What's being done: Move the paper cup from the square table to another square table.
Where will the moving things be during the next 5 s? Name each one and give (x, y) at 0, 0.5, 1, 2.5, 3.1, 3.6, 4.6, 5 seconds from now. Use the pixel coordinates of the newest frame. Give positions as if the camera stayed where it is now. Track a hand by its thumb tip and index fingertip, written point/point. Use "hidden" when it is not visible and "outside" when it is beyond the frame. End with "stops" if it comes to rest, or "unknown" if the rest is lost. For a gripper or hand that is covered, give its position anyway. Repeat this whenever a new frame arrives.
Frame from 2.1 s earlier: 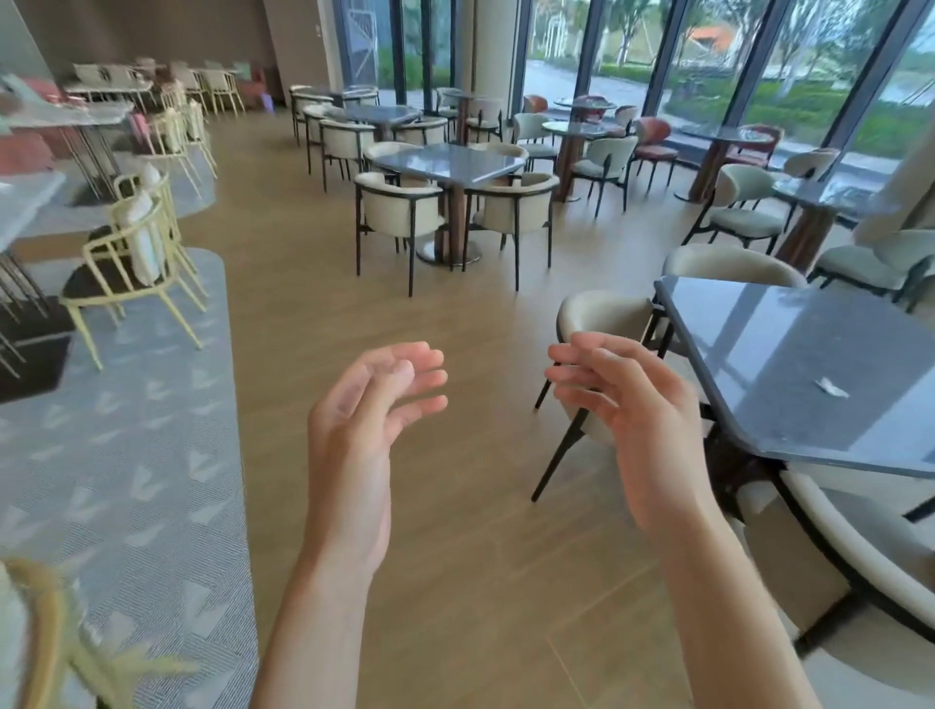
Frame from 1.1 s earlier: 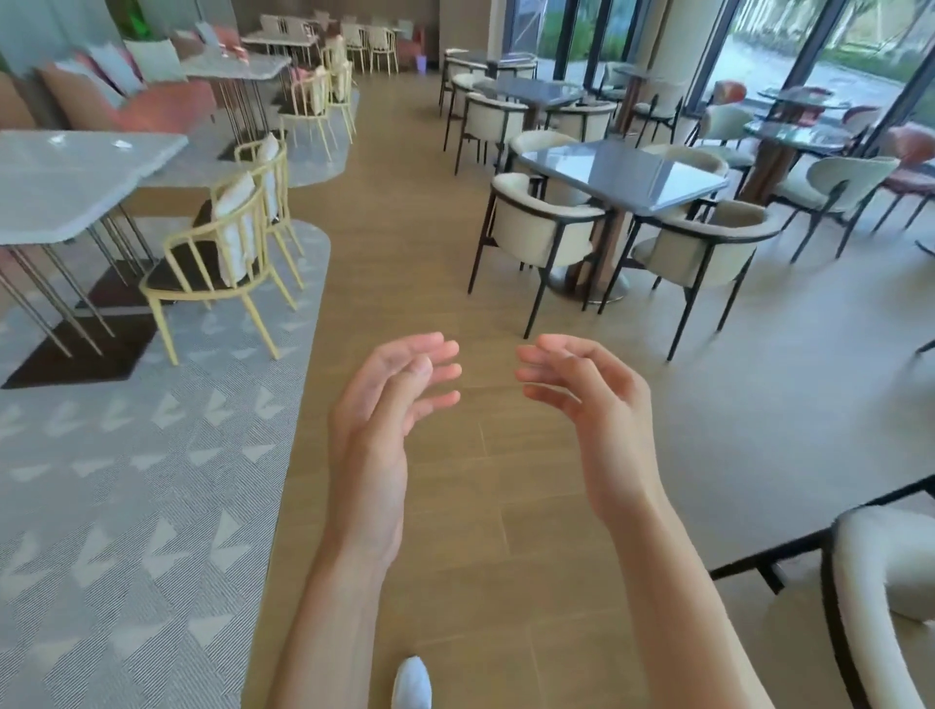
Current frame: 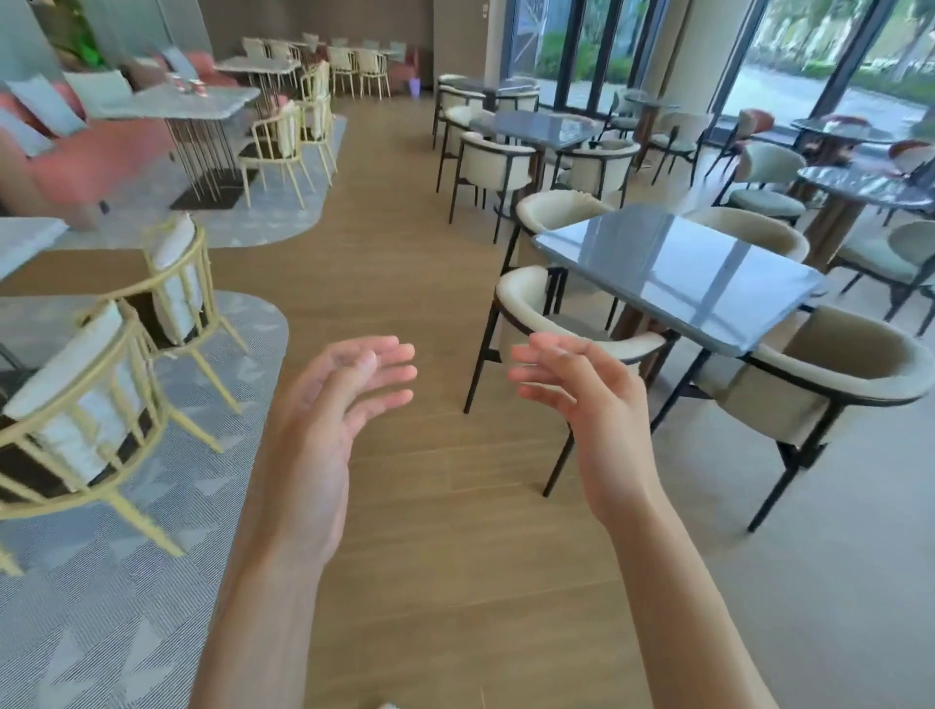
left hand: (367, 363)/(398, 355) (380, 150)/(395, 148) (412, 108)/(422, 112) (394, 49)/(400, 51) (387, 45)/(393, 46) (396, 48)/(400, 47) (393, 36)/(396, 36) (397, 40)/(400, 40)
right hand: (550, 355)/(530, 347) (465, 177)/(456, 175) (473, 130)/(466, 129) (420, 53)/(419, 56) (412, 54)/(409, 54) (419, 57)/(416, 56) (407, 43)/(405, 43) (412, 48)/(410, 47)

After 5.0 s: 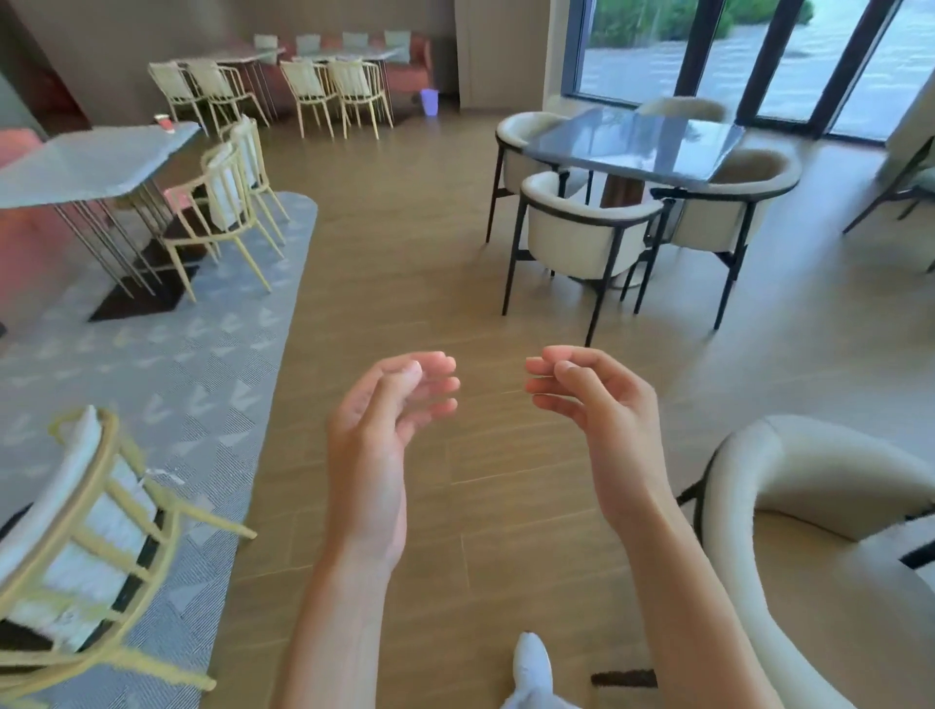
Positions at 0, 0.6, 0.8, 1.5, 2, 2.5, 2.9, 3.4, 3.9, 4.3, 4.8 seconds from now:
left hand: (415, 374)/(448, 370) (400, 152)/(415, 148) (386, 116)/(399, 118) (376, 65)/(385, 66) (359, 54)/(367, 54) (356, 32)/(362, 33) (368, 26)/(372, 27) (369, 21)/(373, 22) (356, 11)/(358, 13) (323, 10)/(324, 11) (285, 24)/(285, 25)
right hand: (565, 373)/(544, 363) (486, 164)/(476, 162) (456, 125)/(447, 125) (427, 71)/(421, 68) (401, 60)/(397, 62) (389, 37)/(386, 38) (397, 30)/(394, 31) (395, 23)/(393, 24) (377, 11)/(374, 13) (341, 13)/(338, 13) (295, 21)/(293, 20)

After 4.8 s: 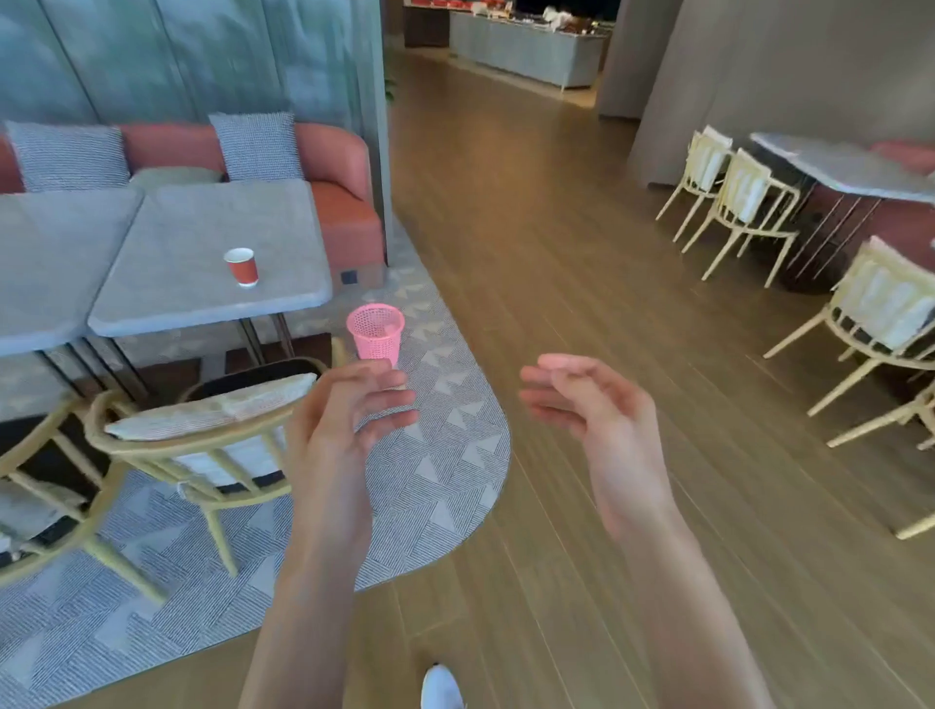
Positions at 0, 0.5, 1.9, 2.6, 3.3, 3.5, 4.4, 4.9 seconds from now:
red paper cup: (243, 268) (243, 268) (243, 268) (243, 268) (241, 235) (284, 243) (165, 379) outside
left hand: (372, 379)/(391, 374) (325, 223)/(336, 218) (212, 222)/(207, 223) (239, 254)/(233, 261) (250, 239)/(246, 235) (325, 252)/(315, 247) (322, 398)/(290, 413) outside
right hand: (557, 376)/(538, 368) (436, 211)/(423, 200) (257, 223)/(244, 210) (257, 268)/(233, 259) (260, 226)/(225, 224) (313, 235)/(270, 229) (205, 348)/(119, 372) outside

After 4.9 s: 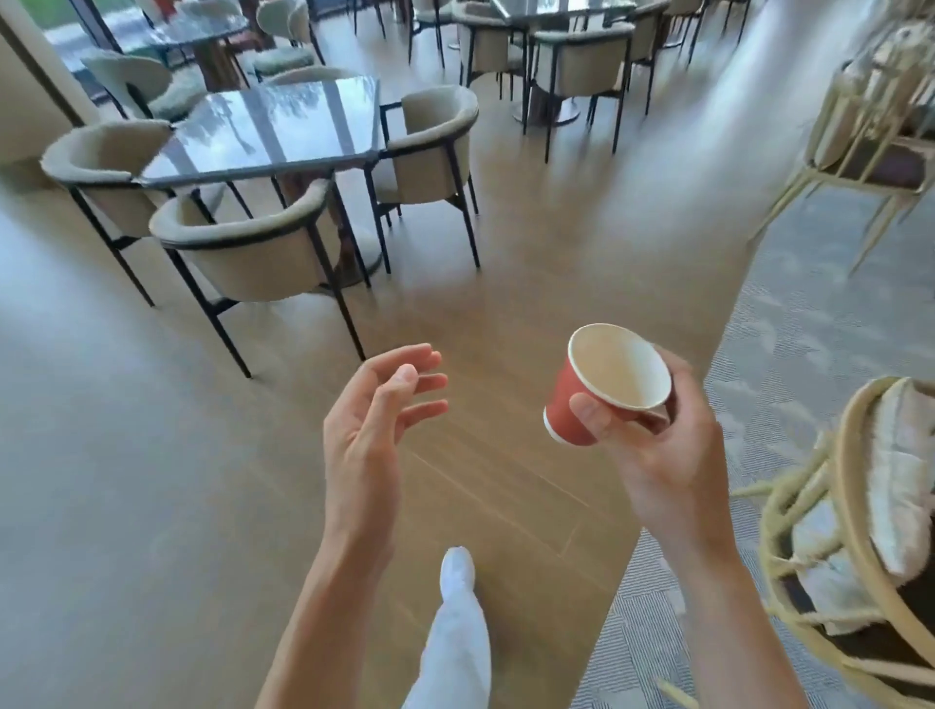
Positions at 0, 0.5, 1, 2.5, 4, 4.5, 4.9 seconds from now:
red paper cup: (605, 384) (586, 96) (591, 24) outside outside outside outside
left hand: (404, 376)/(433, 356) (485, 88)/(508, 86) (513, 13)/(529, 9) outside outside outside outside
right hand: (578, 405)/(622, 347) (565, 88)/(603, 82) (576, 17)/(601, 10) outside outside outside outside

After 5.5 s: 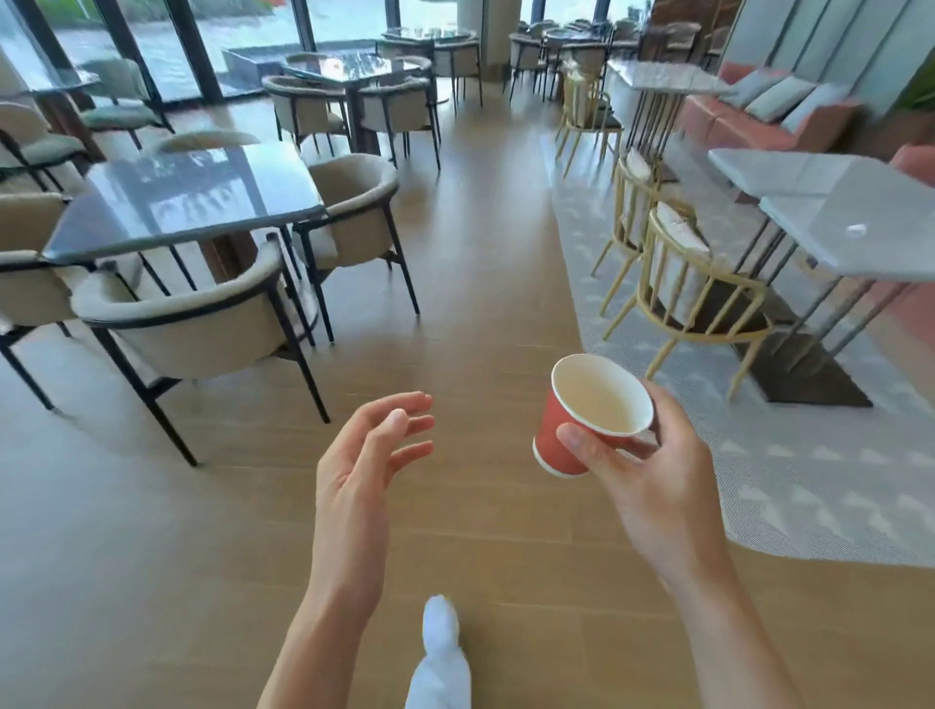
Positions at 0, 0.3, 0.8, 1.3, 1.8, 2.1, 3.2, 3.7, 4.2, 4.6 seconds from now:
red paper cup: (592, 414) (569, 238) (556, 140) (547, 83) (529, 56) (534, 51) (523, 23) (524, 24) (517, 13) (511, 4)
left hand: (394, 420)/(431, 406) (463, 228)/(483, 227) (491, 136)/(502, 138) (504, 73)/(508, 76) (493, 49)/(499, 50) (505, 41)/(510, 46) (505, 15)/(510, 17) (508, 15)/(511, 16) (503, 6)/(506, 8) outside
right hand: (553, 432)/(597, 383) (551, 244)/(577, 224) (546, 141)/(562, 134) (541, 83)/(548, 80) (521, 55)/(531, 55) (529, 51)/(536, 49) (519, 22)/(525, 22) (519, 24)/(525, 23) (514, 12)/(518, 13) (508, 4)/(512, 3)

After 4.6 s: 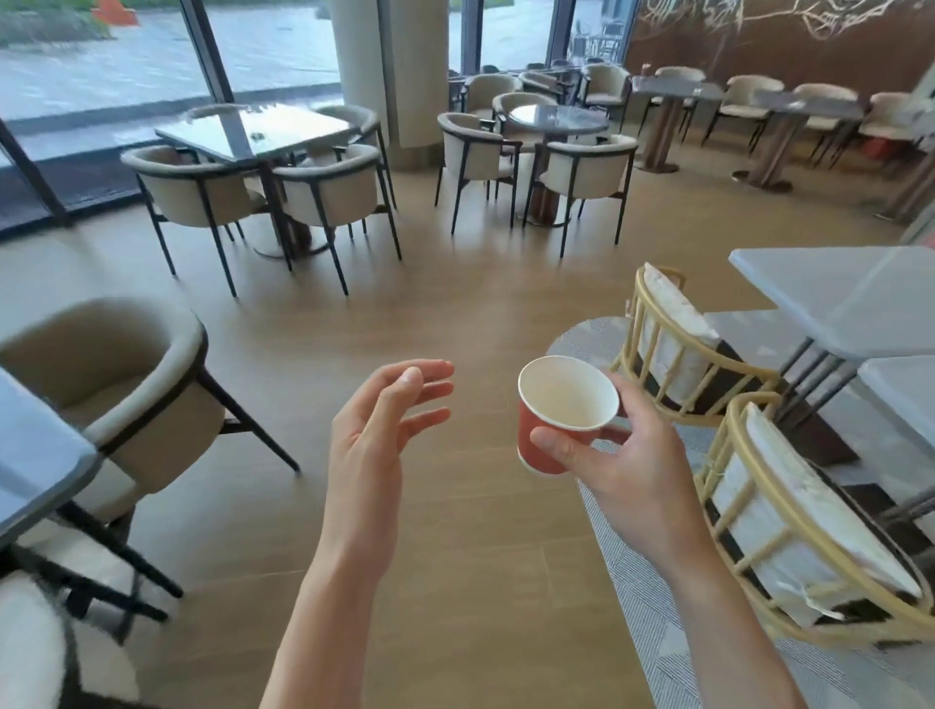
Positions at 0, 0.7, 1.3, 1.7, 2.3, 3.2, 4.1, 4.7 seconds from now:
red paper cup: (562, 412) (549, 143) (538, 75) (573, 86) (643, 78) (711, 72) (723, 53) (705, 49)
left hand: (415, 380)/(452, 377) (480, 121)/(495, 127) (496, 42)/(505, 48) (542, 61)/(550, 68) (615, 60)/(622, 64) (685, 60)/(691, 62) (706, 49)/(710, 50) (694, 44)/(696, 46)
right hand: (537, 441)/(567, 375) (537, 149)/(556, 136) (529, 76)/(545, 68) (563, 84)/(582, 82) (636, 76)/(653, 77) (706, 71)/(718, 70) (718, 53)/(727, 50) (702, 51)/(709, 47)

